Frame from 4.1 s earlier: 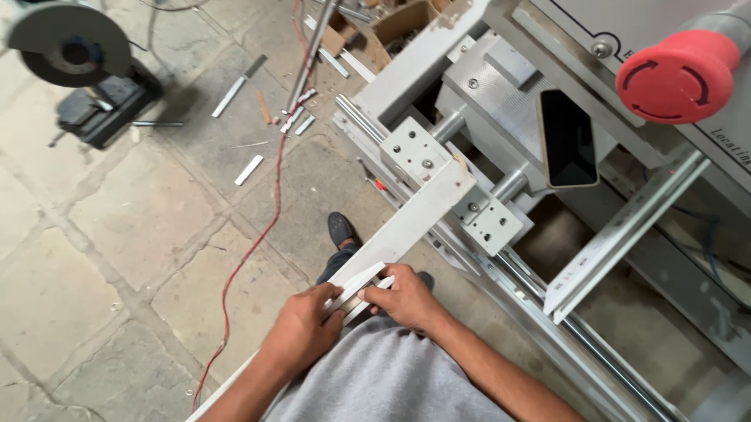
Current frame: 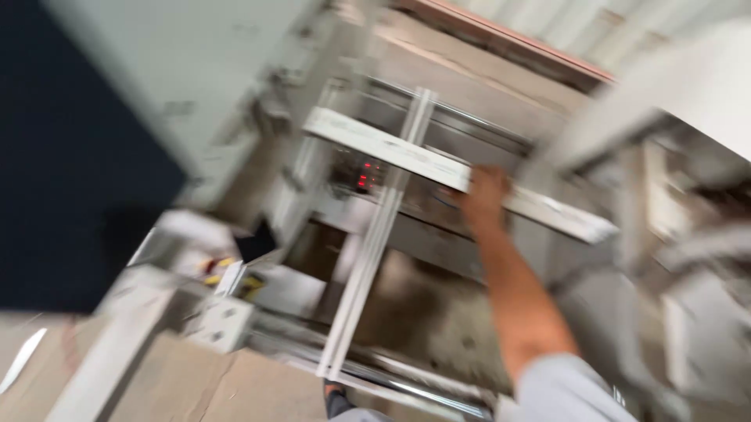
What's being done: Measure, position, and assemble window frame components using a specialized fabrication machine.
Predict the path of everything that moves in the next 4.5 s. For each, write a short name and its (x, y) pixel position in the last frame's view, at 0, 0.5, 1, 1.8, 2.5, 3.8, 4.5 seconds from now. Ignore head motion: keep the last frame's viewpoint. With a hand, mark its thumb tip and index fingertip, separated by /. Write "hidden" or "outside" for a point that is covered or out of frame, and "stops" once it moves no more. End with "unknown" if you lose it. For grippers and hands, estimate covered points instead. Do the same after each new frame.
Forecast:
long white PVC profile: (452, 173) (486, 217) stops
sliding welding head with control panel: (686, 199) (686, 199) (686, 199) (686, 199) (686, 199) outside outside
right hand: (444, 196)/(472, 175) outside outside outside outside outside outside

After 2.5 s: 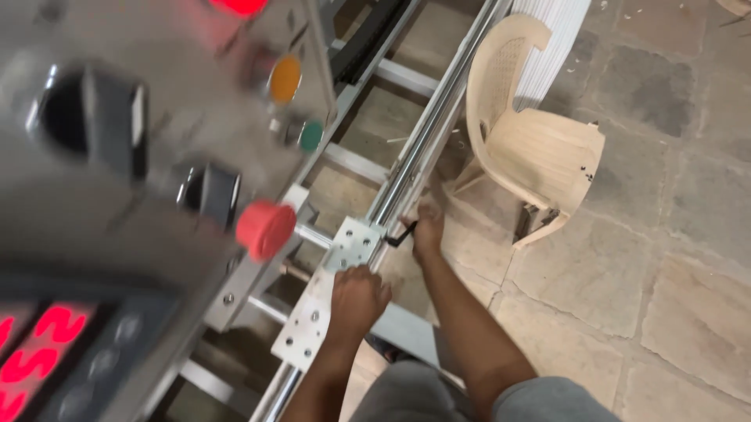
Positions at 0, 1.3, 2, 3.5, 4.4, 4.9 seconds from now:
sliding welding head with control panel: (147, 211) (146, 194) (110, 220) outside stops
black locking lever: (400, 237) (366, 257) (366, 257) (370, 240) stops
left hand: (388, 283)/(379, 286) (400, 298)/(389, 301) (397, 300)/(384, 308) (396, 298)/(383, 300) (387, 299)/(384, 299) unknown
right hand: (418, 206)/(413, 208) (409, 266)/(404, 270) (402, 270)/(396, 270) (396, 206)/(385, 213) (378, 223)/(370, 236) (374, 217)/(373, 231)

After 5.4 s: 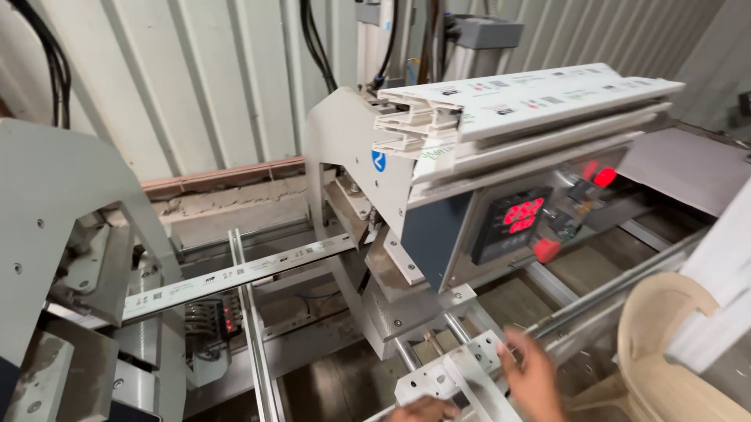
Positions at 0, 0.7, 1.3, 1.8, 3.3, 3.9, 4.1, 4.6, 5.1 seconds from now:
short mitred white PVC profile: (499, 84) (508, 80) (516, 79) (509, 73) outside outside outside outside outside
short mitred white PVC profile: (563, 101) (532, 110) (536, 114) (541, 111) (467, 303) outside outside outside outside
right hand: (499, 336)/(507, 323) (586, 122)/(589, 100) (587, 122)/(593, 105) (587, 123)/(591, 100) (449, 263)/(434, 273) outside outside outside outside

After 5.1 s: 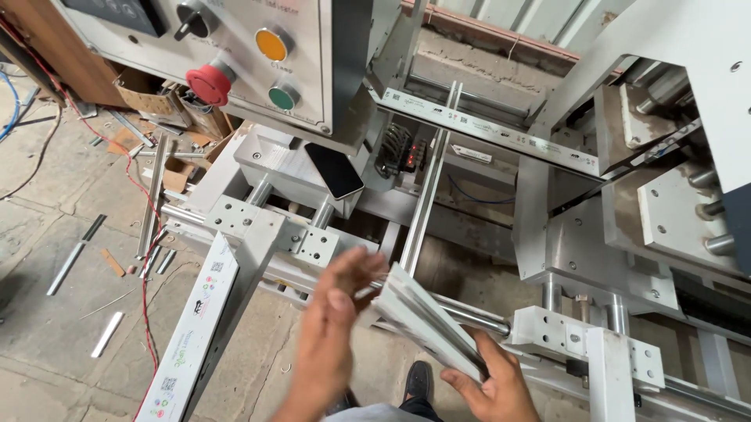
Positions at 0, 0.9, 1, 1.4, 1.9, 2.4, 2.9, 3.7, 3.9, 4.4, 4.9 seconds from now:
short mitred white PVC profile: (434, 325) (427, 327) (427, 326) (427, 325) (417, 363) (405, 383) outside (397, 379) (396, 382) (388, 390) (405, 384)
left hand: (370, 294)/(374, 256) (372, 281)/(378, 267) (371, 278)/(376, 268) (365, 265)/(371, 266) (380, 266)/(391, 273) (376, 266)/(379, 276) (378, 279)/(375, 290) (341, 302)/(345, 294) (327, 305)/(329, 298) (316, 302)/(321, 307) (334, 330)/(336, 347)
right hand: (445, 369)/(457, 324) (444, 377)/(456, 334) (444, 377)/(454, 333) (444, 377)/(452, 334) (439, 378)/(425, 341) (427, 361)/(404, 376) (402, 394)/(399, 409) (413, 364)/(396, 372) (409, 361)/(398, 379) (398, 367)/(393, 391) (416, 374)/(403, 388)

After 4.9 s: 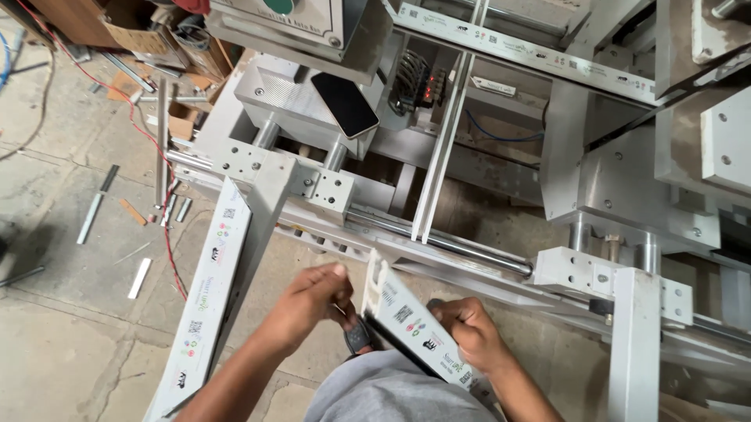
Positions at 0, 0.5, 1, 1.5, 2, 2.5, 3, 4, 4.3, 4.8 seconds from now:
short mitred white PVC profile: (422, 334) (409, 340) (428, 333) (429, 329) (434, 335) (435, 332) (395, 286) (553, 266) (569, 209) (587, 218)
left hand: (351, 282)/(353, 300) (370, 256)/(368, 248) (365, 251)/(357, 254) (373, 253)/(364, 223) (412, 278)/(377, 233) (385, 269)/(362, 225) (313, 230)/(296, 197) (488, 185)/(488, 192) (517, 152)/(512, 162) (530, 157)/(514, 173)
right hand: (434, 326)/(420, 338) (430, 315)/(414, 324) (433, 315)/(418, 324) (436, 310)/(419, 320) (439, 312)/(425, 312) (447, 336)/(429, 316) (480, 343)/(470, 337) outside outside outside

